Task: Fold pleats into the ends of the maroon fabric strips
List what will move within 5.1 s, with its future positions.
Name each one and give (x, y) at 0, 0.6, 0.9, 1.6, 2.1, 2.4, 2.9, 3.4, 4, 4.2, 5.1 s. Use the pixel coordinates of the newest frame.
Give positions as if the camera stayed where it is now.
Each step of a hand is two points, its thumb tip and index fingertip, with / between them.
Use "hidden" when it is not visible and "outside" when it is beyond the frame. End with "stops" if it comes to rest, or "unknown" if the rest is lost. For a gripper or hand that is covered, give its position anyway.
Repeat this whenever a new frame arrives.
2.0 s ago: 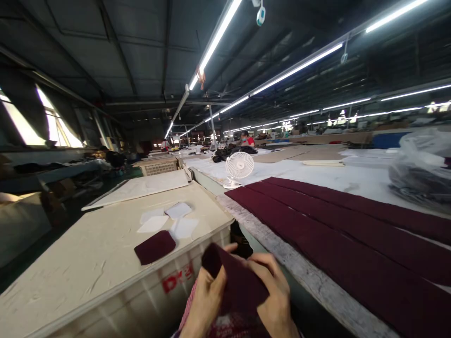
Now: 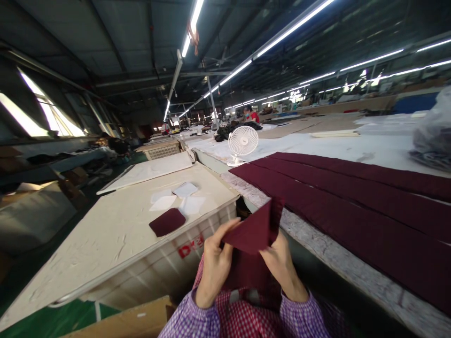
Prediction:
stack of maroon fabric pieces: (251, 249) (253, 243) (246, 247) (235, 246) (234, 245) (236, 244) stops
left hand: (237, 233)/(242, 223) (234, 231)/(238, 225) (234, 230)/(239, 228) (224, 231)/(228, 225) (224, 232)/(227, 227) (227, 230)/(231, 226) (234, 240)/(235, 232) (232, 237)/(234, 231) stops

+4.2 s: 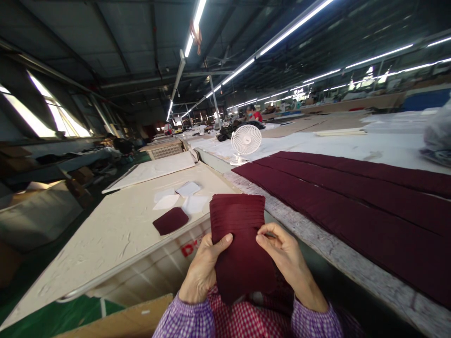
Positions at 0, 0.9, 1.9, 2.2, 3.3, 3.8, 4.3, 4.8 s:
stack of maroon fabric pieces: (240, 247) (241, 246) (242, 248) (242, 248) (242, 249) (248, 254) (246, 254) (243, 256)
right hand: (257, 235)/(260, 235) (257, 234)/(259, 224) (259, 232)/(260, 221) (256, 234)/(256, 231) (256, 235)/(255, 225) (256, 233)/(253, 223) (260, 230)/(262, 217) (259, 233)/(260, 219)

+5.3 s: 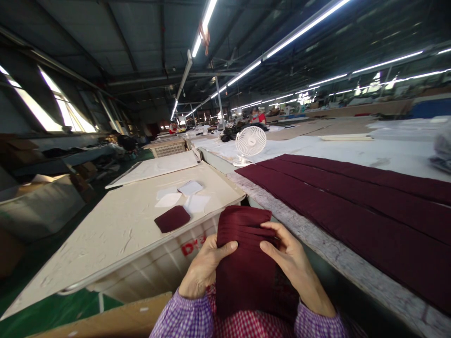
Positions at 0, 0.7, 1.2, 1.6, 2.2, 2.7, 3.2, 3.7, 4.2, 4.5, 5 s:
left hand: (240, 243)/(244, 237) (243, 239)/(243, 234) (245, 240)/(245, 233) (243, 241)/(244, 234) (244, 247)/(246, 234) (244, 249)/(247, 236) (244, 246)/(246, 236) (244, 239)/(244, 232) (217, 217)/(230, 212) stops
right hand: (261, 240)/(262, 228) (258, 236)/(255, 225) (258, 237)/(254, 230) (264, 234)/(269, 214) (264, 234)/(266, 217) (265, 236)/(266, 219) (264, 238)/(266, 224) (258, 234)/(254, 225) (257, 235)/(253, 228) stops

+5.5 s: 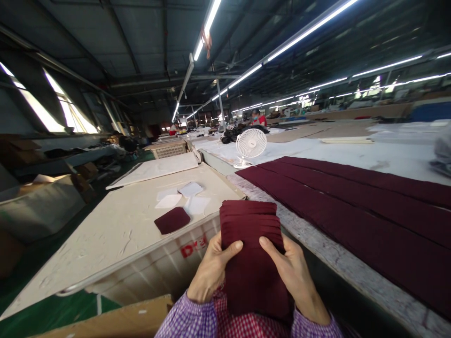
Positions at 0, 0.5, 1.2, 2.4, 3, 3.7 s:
stack of maroon fabric pieces: (252, 257) (241, 251) (240, 252) (243, 259) (246, 255) (242, 259)
left hand: (243, 243)/(243, 230) (232, 238)/(232, 229) (233, 240)/(233, 231) (236, 242)/(237, 235) (235, 233)/(234, 224) (211, 209)/(222, 206)
right hand: (262, 237)/(257, 229) (263, 228)/(266, 209) (263, 228)/(266, 209) (265, 237)/(267, 225) (259, 231)/(254, 224) (254, 237)/(249, 234)

